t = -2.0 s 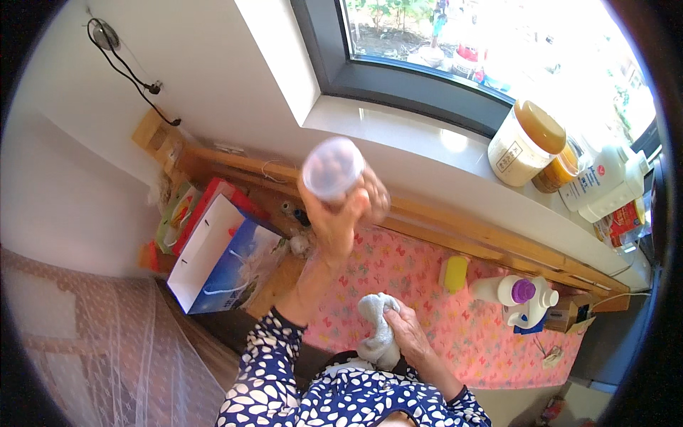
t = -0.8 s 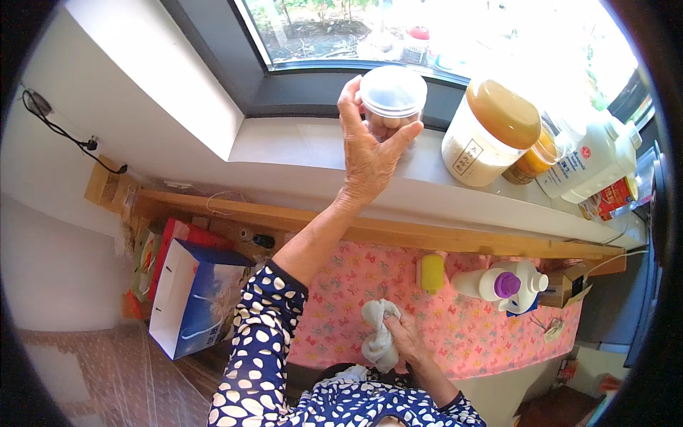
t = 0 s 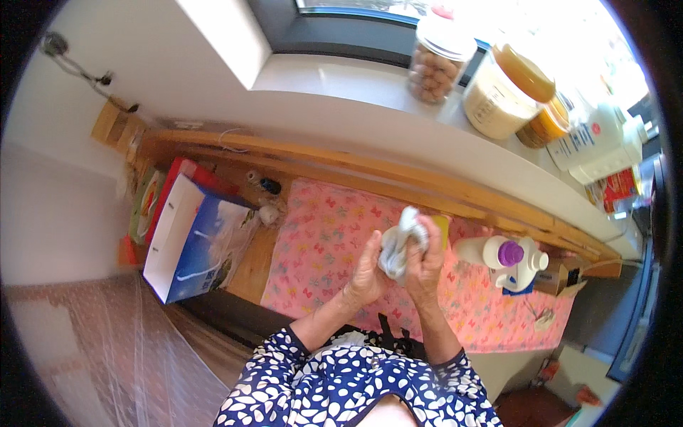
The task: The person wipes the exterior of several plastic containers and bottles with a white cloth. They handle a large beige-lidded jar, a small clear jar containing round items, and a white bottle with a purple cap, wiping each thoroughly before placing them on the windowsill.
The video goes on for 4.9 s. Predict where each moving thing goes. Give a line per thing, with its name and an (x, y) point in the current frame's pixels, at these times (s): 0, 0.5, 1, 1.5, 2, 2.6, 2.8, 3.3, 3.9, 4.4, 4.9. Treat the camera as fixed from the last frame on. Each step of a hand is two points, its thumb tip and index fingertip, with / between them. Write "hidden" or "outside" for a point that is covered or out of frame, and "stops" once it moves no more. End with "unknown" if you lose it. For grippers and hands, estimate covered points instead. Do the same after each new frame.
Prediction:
white cloth: (401, 243) (310, 164) (263, 143) (366, 164) (395, 173) (449, 190) (390, 171) (289, 147) (429, 187) (505, 211) (554, 228)
left hand: (376, 231)/(404, 230) (293, 216)/(303, 210) (295, 234)/(297, 232) (304, 192)/(295, 185) (361, 170)/(357, 153) (365, 172)/(360, 151) (334, 168)/(322, 148) (287, 186)/(276, 175) (397, 198)/(392, 181) (466, 213)/(468, 188) (477, 209)/(483, 189)
right hand: (413, 243)/(417, 220) (312, 183)/(298, 167) (265, 157)/(253, 150) (372, 185)/(360, 174) (392, 189)/(385, 168) (440, 202)/(440, 179) (381, 185)/(375, 166) (280, 164)/(271, 149) (431, 196)/(421, 177) (506, 224)/(506, 198) (543, 236)/(557, 216)

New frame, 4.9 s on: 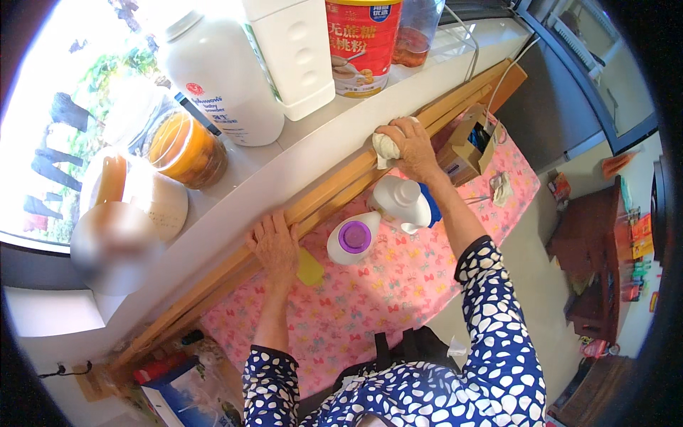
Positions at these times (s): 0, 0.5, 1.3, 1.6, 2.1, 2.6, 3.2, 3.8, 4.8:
white cloth: (390, 143) (333, 183) (371, 155) (373, 210) (386, 254) (374, 232) (389, 278) (382, 256) (411, 297)
white detergent bottle with purple cap: (352, 238) (352, 238) (352, 238) (352, 238) (352, 238) (350, 239) (365, 258) (354, 259) (381, 274)
left hand: (295, 228)/(278, 210) (293, 224)/(280, 208) (306, 266)/(286, 252) (361, 280)/(334, 260) (355, 271)/(330, 260) (366, 251)/(331, 225) (359, 267)/(363, 236) (387, 283)/(382, 271) (388, 307)/(386, 304)
right hand: (389, 161)/(378, 132) (336, 190)/(318, 179) (382, 171)/(365, 149) (378, 218)/(368, 192) (390, 258)/(390, 229) (373, 237)/(371, 209) (390, 284)/(388, 253) (377, 249)/(377, 232) (406, 318)/(422, 280)

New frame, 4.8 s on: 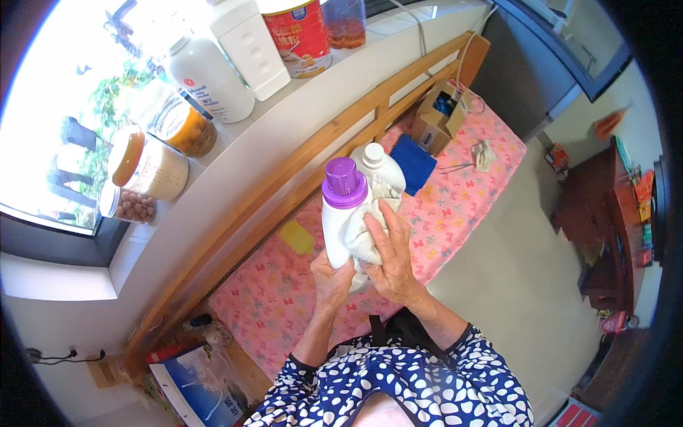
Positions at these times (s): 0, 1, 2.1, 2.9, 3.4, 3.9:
white cloth: (367, 230) (362, 313) (366, 259) (396, 261) (406, 264) (395, 289)
white detergent bottle with purple cap: (346, 219) (341, 249) (307, 273) (340, 283) (349, 274) (350, 266)
left hand: (356, 250)/(354, 248) (354, 306)/(347, 292) (321, 323)/(318, 318) (345, 330)/(337, 315) (351, 322)/(344, 306) (354, 313)/(347, 297)
right hand: (365, 252)/(374, 213) (365, 316)/(350, 307) (364, 255)/(356, 218) (388, 267)/(388, 234) (393, 282)/(410, 222) (381, 301)/(401, 274)

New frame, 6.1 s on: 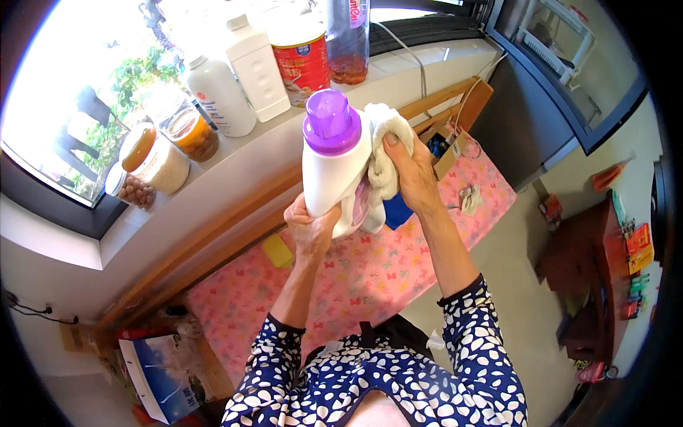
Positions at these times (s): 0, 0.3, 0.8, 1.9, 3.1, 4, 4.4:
white cloth: (384, 155) (389, 135) (364, 165) (357, 136) (388, 170) (367, 194) (372, 158)
white detergent bottle with purple cap: (336, 165) (348, 146) (345, 140) (378, 131) (348, 145) (344, 148) (342, 141)
left hand: (336, 197)/(331, 195) (349, 174)/(345, 168) (353, 170)/(345, 164) (369, 175)/(359, 157) (360, 172)/(350, 162) (356, 169)/(347, 160) (354, 169)/(345, 162)
right hand: (387, 135)/(378, 123) (391, 120)/(379, 114) (364, 175)/(373, 142) (361, 151)/(349, 125) (389, 163)/(392, 140) (373, 179)/(366, 175) (372, 148)/(379, 127)

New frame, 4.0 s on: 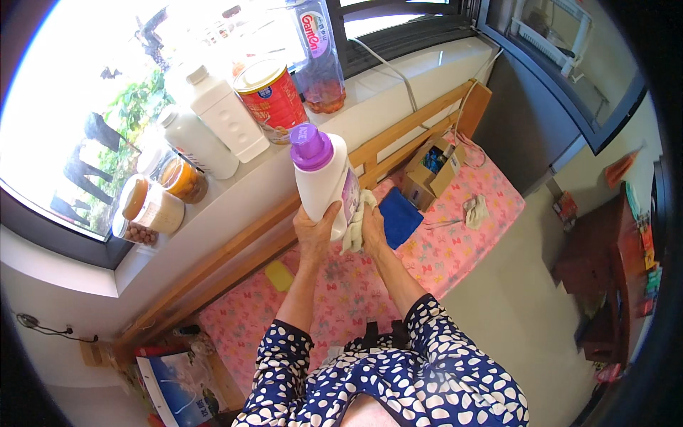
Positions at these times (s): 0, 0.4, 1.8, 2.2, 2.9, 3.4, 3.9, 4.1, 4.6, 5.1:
white cloth: (360, 219) (350, 192) (369, 165) (354, 160) (364, 177) (369, 156) (373, 193) (370, 190) (361, 202) (361, 200)
white detergent bottle with purple cap: (324, 181) (322, 174) (333, 189) (331, 198) (331, 191) (342, 188) (330, 198) (331, 193) (322, 187) (323, 224)
left hand: (338, 203)/(328, 193) (336, 203)/(328, 195) (320, 200)/(304, 191) (310, 198)/(300, 193) (310, 191)/(302, 184) (309, 191)/(303, 182) (299, 191)/(298, 190) (300, 189)/(303, 193) (292, 188)/(297, 194) (307, 198)/(309, 200)
right hand: (365, 204)/(359, 199) (349, 182)/(357, 158) (368, 151)/(355, 145) (344, 150)/(336, 150) (366, 180)/(359, 158) (358, 140)/(348, 141) (375, 188)/(370, 173) (369, 175)/(360, 169) (369, 198)/(368, 178) (352, 187)/(341, 184)

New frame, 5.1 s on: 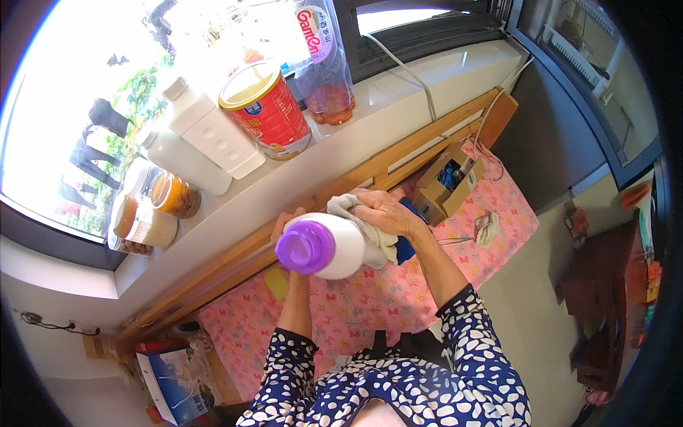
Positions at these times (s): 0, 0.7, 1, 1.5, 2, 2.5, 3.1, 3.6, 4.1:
white cloth: (365, 226) (353, 297) (356, 321) (361, 277) (339, 376) (368, 283) (351, 341) (385, 285) (380, 301)
white detergent bottle with purple cap: (323, 246) (330, 291) (333, 331) (324, 352) (310, 358) (317, 355) (297, 336) (300, 339) (298, 359)
left hand: (308, 216)/(309, 219) (339, 245)/(328, 259) (330, 269)/(319, 284) (313, 285)/(303, 297) (311, 295)/(303, 303) (283, 292)/(282, 297) (267, 303)/(267, 304) (252, 293)/(256, 303) (288, 315)/(284, 315)
right hand: (356, 212)/(345, 205) (368, 306)/(344, 285) (365, 330)/(345, 309) (364, 281)/(346, 265) (352, 385)/(327, 364) (364, 275)/(356, 263) (348, 358)/(359, 328) (385, 282)/(375, 268) (373, 280)/(352, 278)

